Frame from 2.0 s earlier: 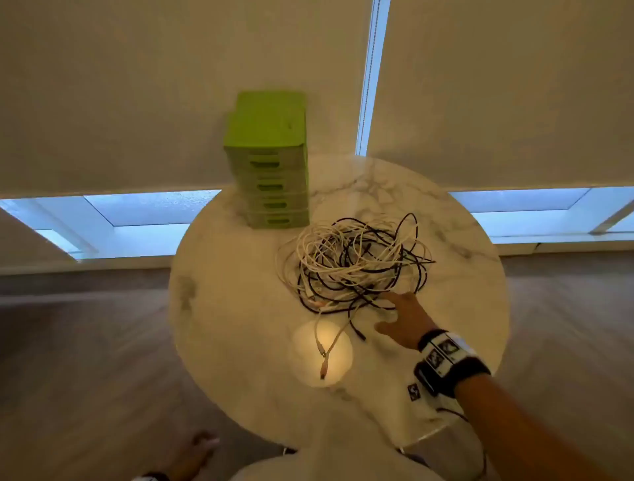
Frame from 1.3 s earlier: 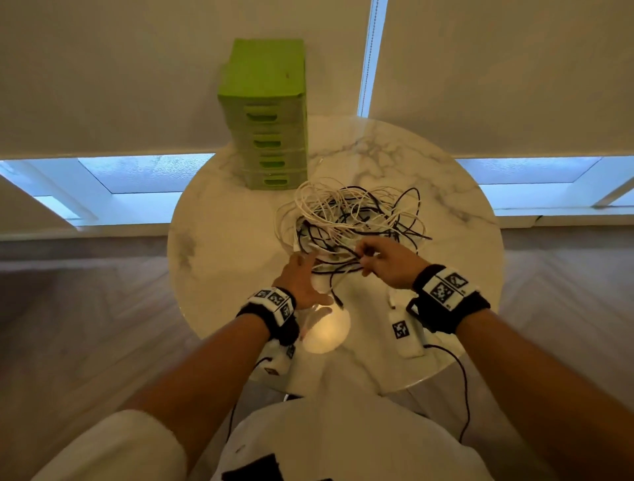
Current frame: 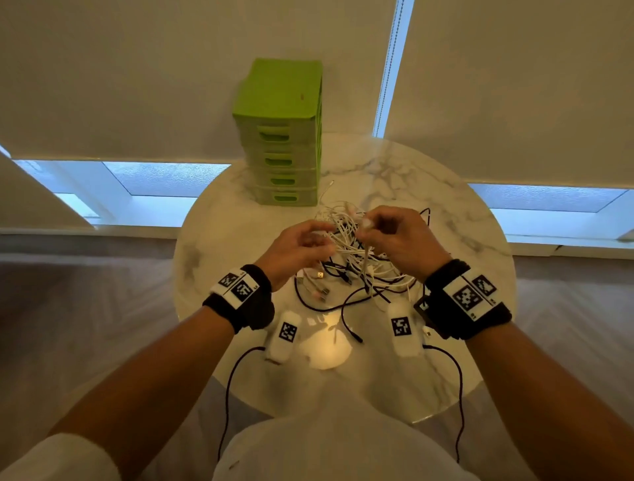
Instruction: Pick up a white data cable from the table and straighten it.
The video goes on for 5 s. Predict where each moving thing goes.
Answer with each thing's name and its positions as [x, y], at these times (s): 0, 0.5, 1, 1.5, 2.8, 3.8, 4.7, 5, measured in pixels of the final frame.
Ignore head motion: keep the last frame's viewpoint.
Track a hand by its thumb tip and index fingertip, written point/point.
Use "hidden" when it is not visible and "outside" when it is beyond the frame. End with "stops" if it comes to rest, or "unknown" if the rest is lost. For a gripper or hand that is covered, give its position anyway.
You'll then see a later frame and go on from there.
white data cable: [347, 230] [344, 198] [348, 143] [398, 161] [425, 1] [452, 135] [485, 153] [521, 151]
tangle of white and black cables: [359, 256] [367, 246] [366, 262] stops
left hand: [333, 249]/[337, 229] [333, 165]/[348, 171] outside/[339, 9] [404, 203]/[409, 194] [411, 168]/[407, 157] [420, 197]/[432, 135] [443, 115]/[462, 130] [487, 99]/[502, 114]
right hand: [357, 231]/[362, 236] [410, 205]/[414, 206] [346, 198]/[341, 206] [426, 144]/[406, 151] [422, 89]/[417, 113] [479, 164]/[472, 170] [453, 209]/[446, 193] [480, 190]/[494, 209]

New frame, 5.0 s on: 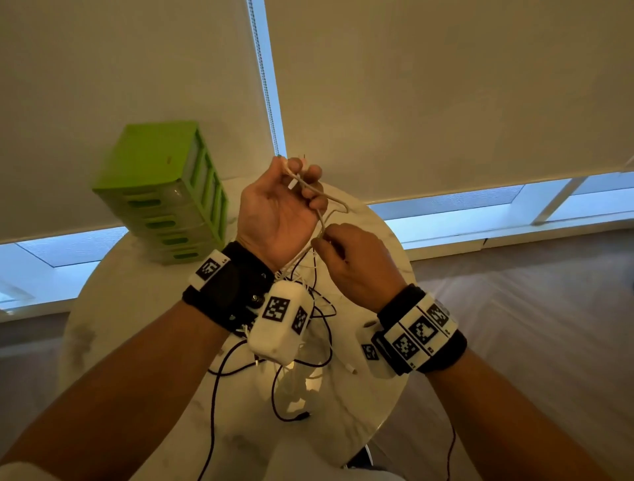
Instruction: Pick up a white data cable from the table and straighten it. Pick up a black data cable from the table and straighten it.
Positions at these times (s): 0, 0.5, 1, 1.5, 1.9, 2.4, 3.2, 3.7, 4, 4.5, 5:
white data cable: [332, 200] [371, 255] [378, 262] [347, 217] [344, 268] [241, 399] [288, 419] [284, 426] [255, 376] [264, 401] [239, 382]
black data cable: hidden hidden hidden hidden hidden hidden [207, 277] [206, 277] [213, 252] [213, 261] [221, 215]
left hand: [286, 159]/[299, 172] [285, 176]/[302, 187] [291, 195]/[307, 206] [255, 190]/[272, 198] [196, 225]/[209, 231] [160, 293]/[169, 306] [198, 271]/[214, 271] [186, 251]/[201, 264] [134, 179]/[163, 195] [234, 255]/[234, 251] [178, 199]/[194, 192]
right hand: [313, 238]/[327, 255] [421, 219]/[420, 228] [415, 244]/[416, 189] [382, 240]/[385, 250] [441, 282]/[429, 273] [248, 342]/[233, 346] [208, 282]/[213, 272] [213, 283]/[218, 265] [230, 273]/[234, 271] [213, 240]/[204, 234] [252, 264]/[253, 274]

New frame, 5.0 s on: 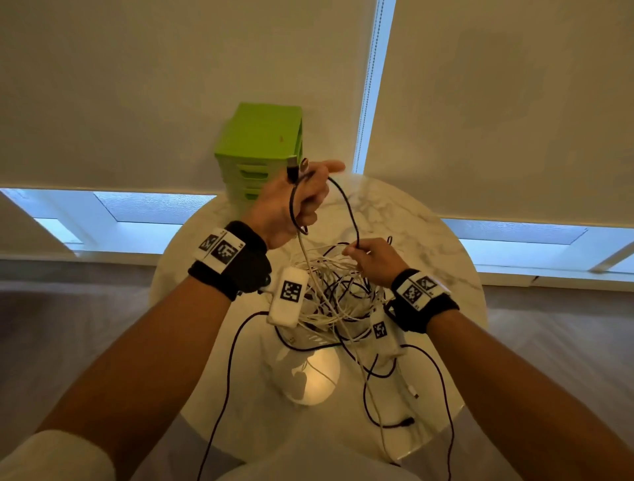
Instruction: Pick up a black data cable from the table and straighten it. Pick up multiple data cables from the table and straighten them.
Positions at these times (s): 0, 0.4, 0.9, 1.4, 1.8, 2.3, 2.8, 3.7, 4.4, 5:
white data cable: [352, 347] [349, 344] [355, 369] [350, 354] [346, 364] [425, 243] [508, 250] [371, 269] [403, 333] [369, 368]
black data cable: [343, 195] [378, 222] [282, 179] [276, 155] [397, 190] [426, 237] [508, 250] [370, 267] [352, 253] [355, 352]
left hand: [327, 172]/[340, 168] [349, 222]/[348, 232] [243, 157]/[257, 167] [290, 161]/[303, 174] [293, 218]/[292, 212] [428, 165]/[440, 171] [443, 179]/[457, 203] [357, 202]/[381, 213] [340, 172]/[351, 183] [279, 198]/[287, 213]
right hand: [348, 247]/[345, 257] [342, 198]/[339, 190] [377, 251]/[376, 234] [322, 223]/[319, 217] [505, 196]/[511, 191] [407, 267]/[417, 281] [563, 253]/[558, 252] [365, 197]/[355, 213] [346, 165]/[331, 159] [321, 276]/[327, 260]

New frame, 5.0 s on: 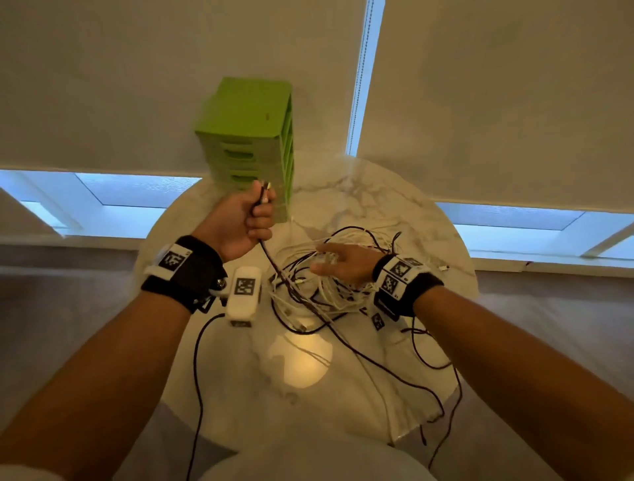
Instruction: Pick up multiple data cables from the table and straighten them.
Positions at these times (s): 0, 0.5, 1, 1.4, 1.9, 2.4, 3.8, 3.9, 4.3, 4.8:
white data cable: [357, 359] [327, 347] [329, 344] [316, 341] [323, 338] [334, 326] [343, 331] [348, 340] [333, 343] [318, 344]
black data cable: [342, 342] [311, 362] [317, 359] [297, 358] [302, 356] [316, 351] [328, 356] [326, 357] [316, 347] [301, 359]
black data cable: hidden hidden hidden hidden hidden [294, 230] [290, 222] [288, 219] [278, 197] [300, 183]
tangle of white and black cables: [327, 278] [322, 250] [318, 253] stops
left hand: [262, 180]/[271, 197] [248, 215]/[249, 225] [253, 237]/[256, 230] [234, 235]/[237, 226] [242, 231]/[250, 219] [281, 219]/[287, 204] [305, 153]/[308, 153] [297, 139]/[302, 138] [255, 87]/[270, 92] [314, 191]/[313, 187]
right hand: [308, 263]/[316, 246] [321, 218]/[313, 211] [291, 284]/[283, 286] [289, 286]/[289, 280] [293, 275]/[295, 267] [298, 222]/[289, 225] [327, 153]/[318, 123] [312, 207]/[295, 182] [304, 233]/[304, 245] [302, 149]/[291, 153]

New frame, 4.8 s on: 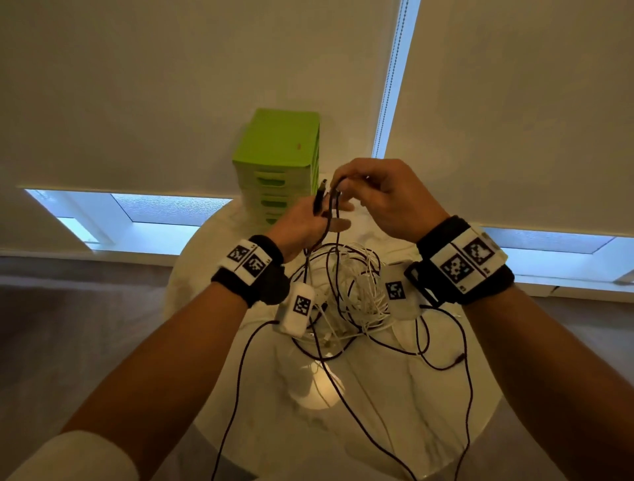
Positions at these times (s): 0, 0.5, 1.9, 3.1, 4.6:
white data cable: [352, 372] [368, 359] [345, 354] [373, 349] [353, 348]
black data cable: [335, 387] [348, 371] [335, 364] [348, 359] [323, 352]
black data cable: [337, 213] [275, 145] [213, 96] [262, 90] [336, 174]
tangle of white and black cables: [352, 293] [352, 293] [352, 263] [351, 272] [348, 283]
left hand: [348, 220]/[347, 216] [321, 161]/[329, 184] [279, 165]/[288, 172] [312, 135]/[322, 147] [291, 118]/[304, 135]
right hand: [341, 183]/[331, 187] [337, 252]/[331, 251] [427, 230]/[417, 237] [342, 208]/[339, 203] [395, 194]/[401, 176]

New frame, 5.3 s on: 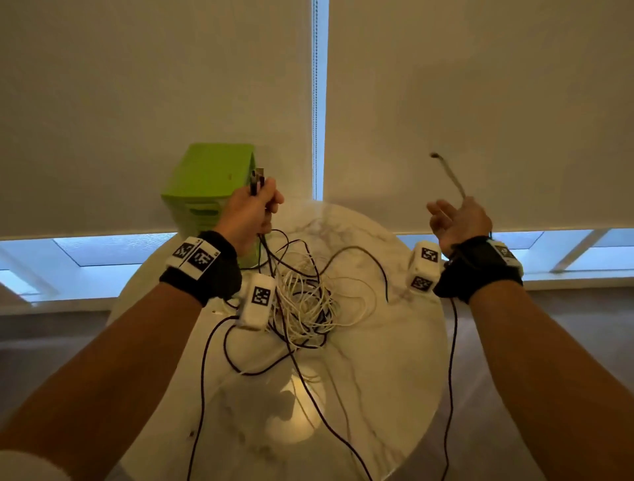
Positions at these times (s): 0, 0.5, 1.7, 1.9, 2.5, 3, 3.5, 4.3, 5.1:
white data cable: [332, 382] [422, 335] hidden hidden hidden hidden [311, 295] [271, 414] [260, 411]
black data cable: [302, 382] [416, 354] [435, 304] [441, 347] [441, 336] [421, 294] [311, 295] [261, 434] [243, 431]
black data cable: [352, 248] [397, 262] [437, 307] [434, 306] [448, 291] [439, 288] [315, 298] [287, 424] [272, 412]
left hand: [272, 180]/[279, 200] [388, 182]/[398, 211] [431, 230]/[434, 261] [429, 224]/[443, 248] [435, 203]/[452, 233] [405, 202]/[426, 227] [258, 240]/[283, 251] [177, 287]/[198, 298] [190, 288]/[187, 299]
right hand: [463, 201]/[453, 202] [379, 296]/[382, 309] [433, 223]/[417, 231] [436, 215]/[420, 204] [446, 199]/[429, 206] [424, 209]/[406, 198] [322, 293]/[318, 317] [264, 313]/[264, 306] [238, 305]/[238, 305]

